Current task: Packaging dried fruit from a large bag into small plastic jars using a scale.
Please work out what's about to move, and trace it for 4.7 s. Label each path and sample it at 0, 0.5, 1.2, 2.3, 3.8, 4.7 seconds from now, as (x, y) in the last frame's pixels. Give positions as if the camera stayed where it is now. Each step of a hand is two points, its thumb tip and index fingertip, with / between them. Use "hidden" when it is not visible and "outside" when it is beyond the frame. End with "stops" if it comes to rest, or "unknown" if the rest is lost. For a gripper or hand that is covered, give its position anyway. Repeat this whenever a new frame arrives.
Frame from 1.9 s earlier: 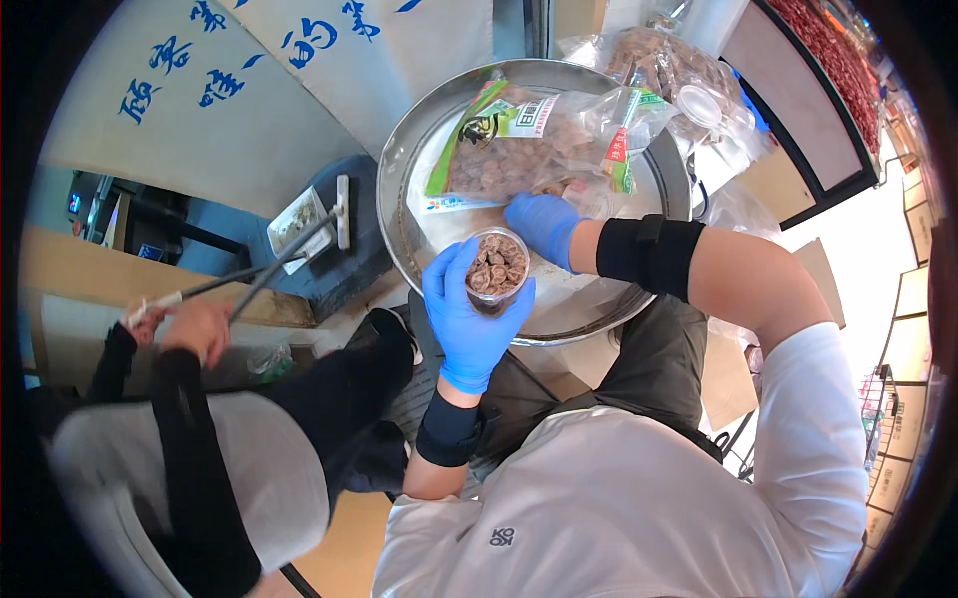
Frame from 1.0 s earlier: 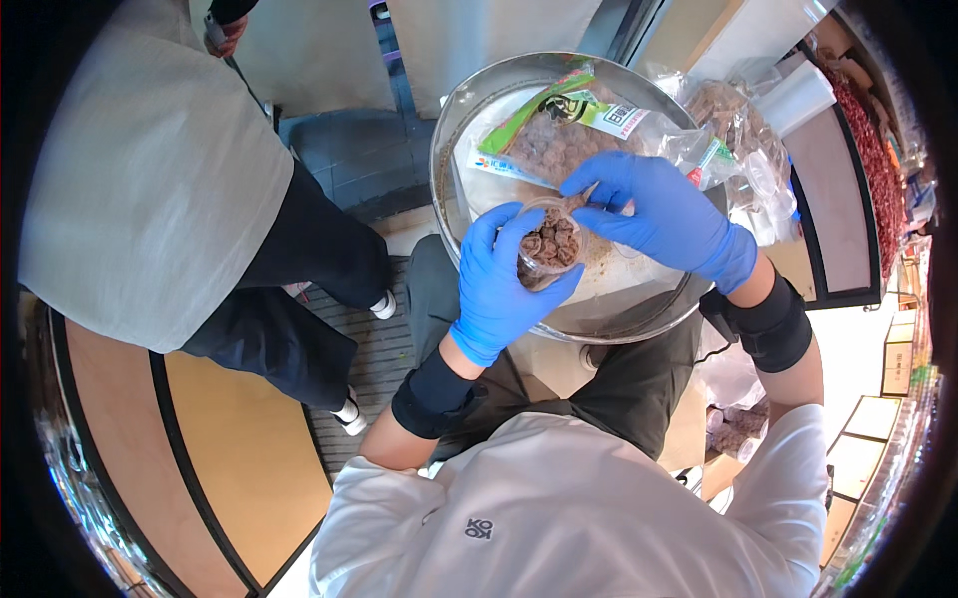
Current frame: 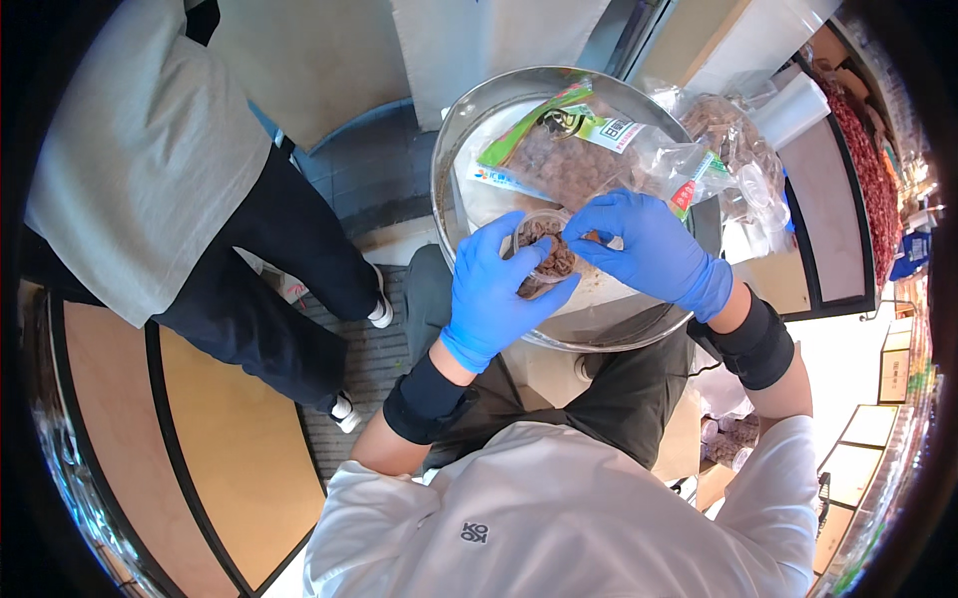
clear plastic jar of dried fruit: (543, 253) (539, 254) (537, 250) (559, 262) stops
handful of brown dried fruit: hidden hidden hidden (599, 210) (599, 230) (613, 246)
left hand: (565, 279)/(547, 245) (559, 277)/(544, 242) (555, 275)/(537, 242) (587, 281)/(556, 201) (594, 281)/(555, 214) (585, 286)/(563, 239)
right hand: (581, 247)/(574, 230) (577, 256)/(565, 239) (590, 225)/(588, 214) (597, 219)/(594, 205) (577, 242)/(570, 223) (584, 258)/(576, 229)

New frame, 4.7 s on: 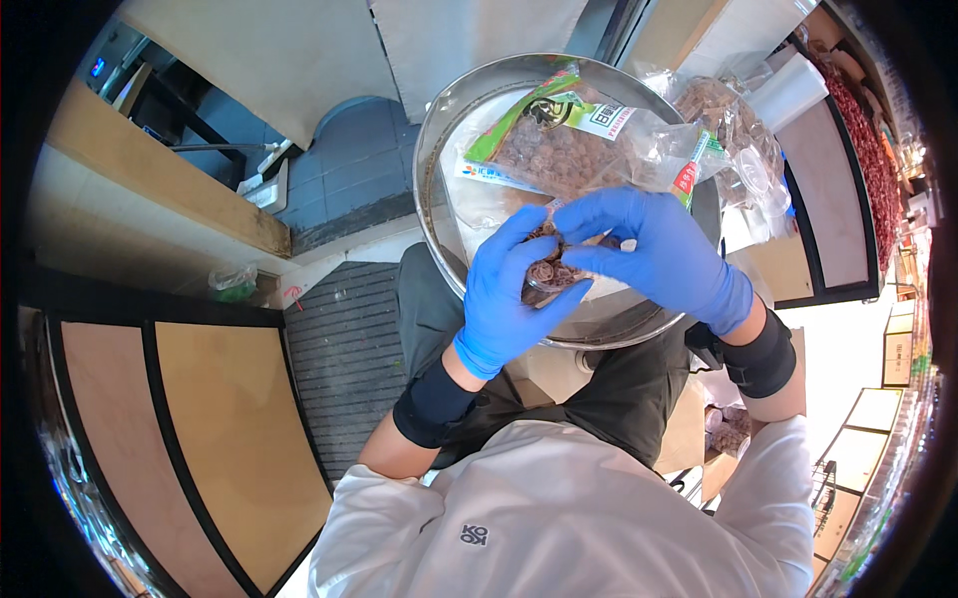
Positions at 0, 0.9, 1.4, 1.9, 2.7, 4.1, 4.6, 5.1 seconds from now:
left hand: (578, 283)/(553, 236) (580, 280)/(563, 260) (578, 282)/(560, 262) (577, 282)/(553, 245) (570, 272)/(569, 246) (566, 272)/(570, 241) (570, 273)/(576, 246) (574, 271)/(525, 188)
right hand: (575, 257)/(566, 225) (582, 196)/(577, 180) (579, 222)/(576, 201) (572, 258)/(566, 238) (610, 221)/(591, 181) (589, 212)/(579, 185) (590, 217)/(581, 197) (592, 211)/(575, 165)

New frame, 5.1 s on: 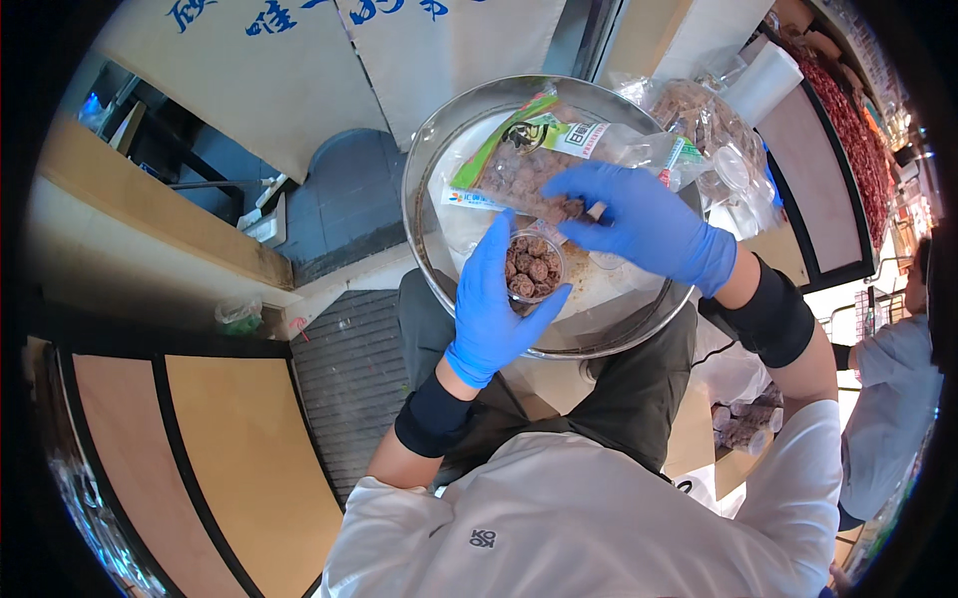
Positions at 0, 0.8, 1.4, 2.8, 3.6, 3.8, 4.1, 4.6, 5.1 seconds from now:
handful of brown dried fruit: (566, 209) (560, 242) (594, 238) hidden hidden hidden hidden hidden hidden
left hand: (559, 285)/(504, 212) (553, 284)/(527, 221) (553, 285)/(530, 228) (560, 292)/(538, 249) (562, 306)/(549, 244) (538, 291)/(533, 243) (539, 294)/(524, 246) (521, 286)/(505, 224) (540, 278)/(533, 238)
right hand: (570, 227)/(550, 185) (556, 265)/(539, 237) (591, 260)/(583, 230) (589, 279)/(554, 260) (598, 305)/(552, 274) (587, 293)/(551, 259) (563, 232)/(549, 220) (516, 226)/(506, 225) (532, 212)/(525, 222)

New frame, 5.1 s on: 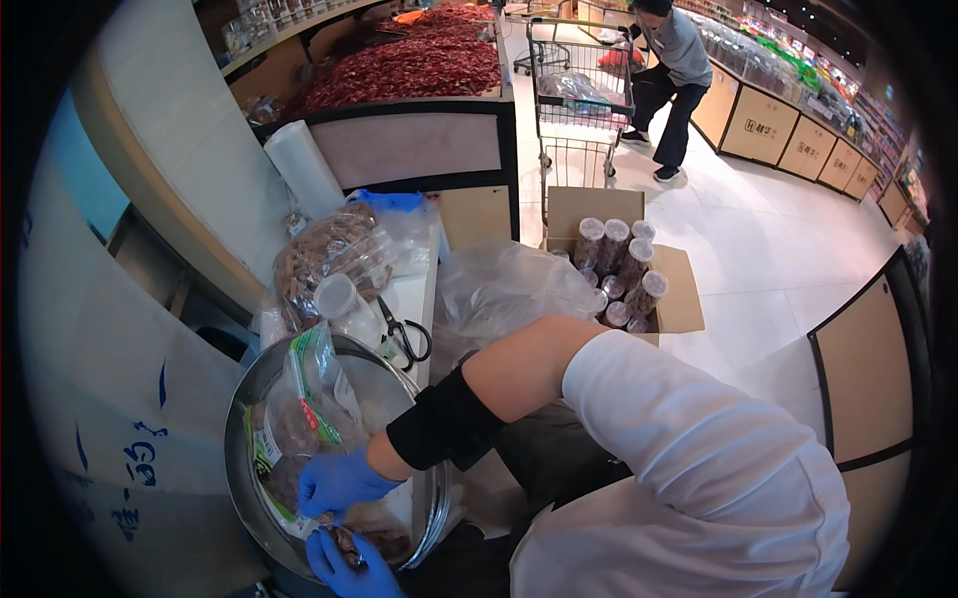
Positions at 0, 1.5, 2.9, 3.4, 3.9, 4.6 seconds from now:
clear plastic jar of dried fruit: (346, 546) (339, 543) (350, 515) (352, 540) (351, 538) (342, 528)
left hand: (353, 535)/(321, 528) (343, 538)/(317, 530) (364, 518)/(317, 518) (371, 523)/(300, 533) (368, 521)/(301, 530) (364, 524)/(320, 508)
right hand: (307, 511)/(316, 515) (337, 507)/(332, 499) (339, 473)/(345, 482) (334, 543)/(312, 541) (329, 532)/(309, 535) (330, 483)/(320, 478)

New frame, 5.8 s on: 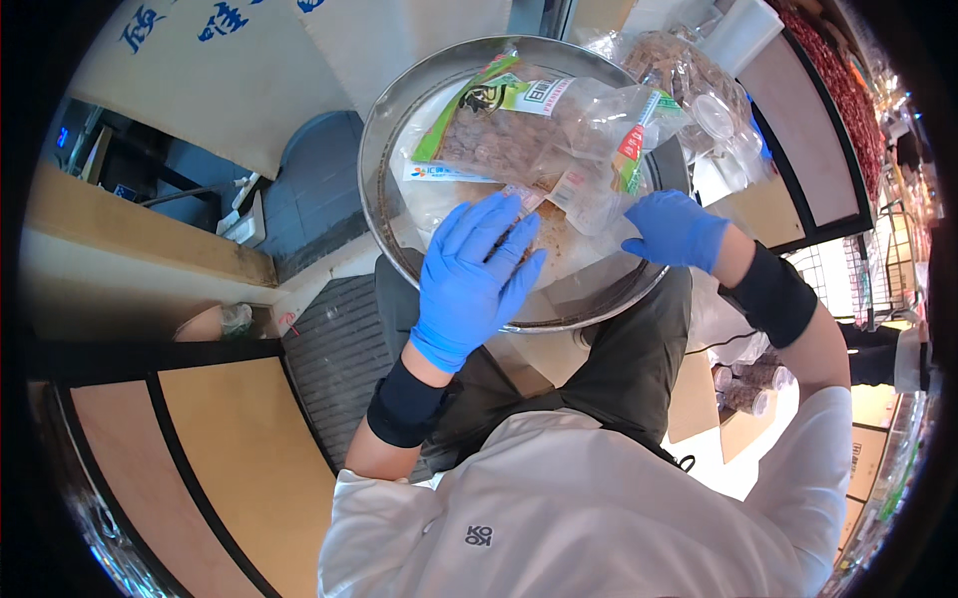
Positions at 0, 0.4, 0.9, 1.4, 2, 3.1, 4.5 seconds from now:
clear plastic jar lid: hidden (625, 216) (593, 202) (515, 225) (552, 182) (586, 192) (571, 301)
left hand: (530, 253)/(536, 217) (529, 253)/(537, 220) (538, 256)/(508, 176) (538, 258)/(472, 167) (543, 262)/(491, 186) (547, 261)/(542, 217) (530, 263)/(535, 206)
right hand: (626, 243)/(634, 226) (633, 229)/(623, 211) (598, 173)/(570, 166) (496, 216)/(493, 181) (523, 208)/(514, 135) (586, 160)/(554, 149) (557, 321)/(539, 255)

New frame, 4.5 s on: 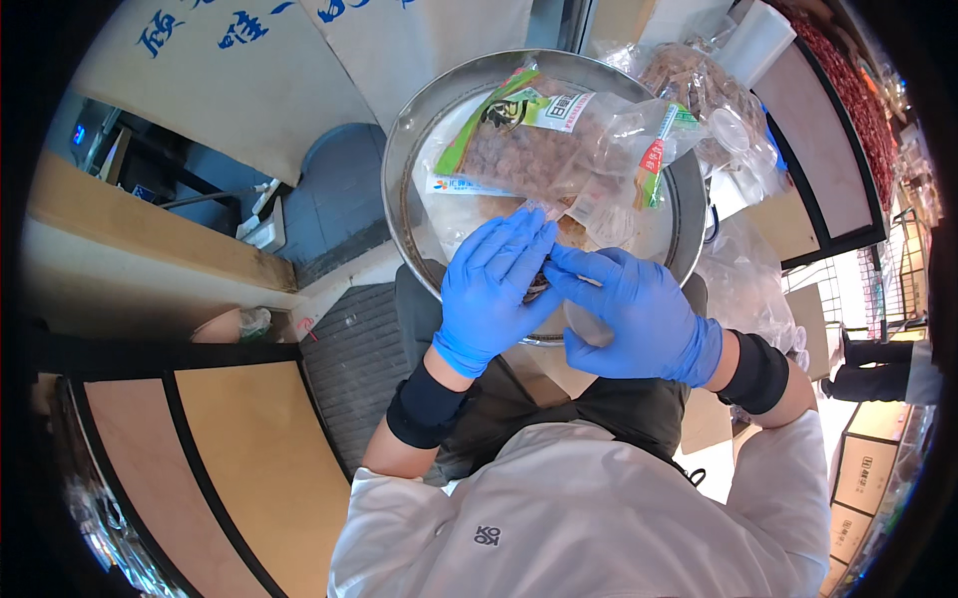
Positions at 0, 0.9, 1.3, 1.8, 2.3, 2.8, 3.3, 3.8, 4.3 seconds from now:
clear plastic jar of dried fruit: (536, 275) (527, 258) (530, 258) (522, 255) (553, 251) (590, 286) (616, 298) (614, 305) (621, 306)
clear plastic jar lid: (590, 314) (578, 193) (559, 202) (526, 241) (572, 234) (673, 284) (696, 258) (688, 310) (704, 272)
left hand: (550, 276)/(556, 220) (554, 270)/(544, 226) (556, 270)/(502, 185) (563, 289)/(523, 209) (573, 285)/(534, 199) (512, 226)/(556, 225) (592, 350)/(562, 294) (508, 268)/(545, 248) (575, 341)/(531, 260)
right hand: (575, 334)/(559, 268) (558, 195)/(550, 157) (539, 214)/(531, 169) (509, 270)/(494, 204) (559, 257)/(551, 195) (649, 314)/(637, 250) (680, 249)/(655, 200) (692, 330)/(688, 232) (708, 261)/(672, 215)

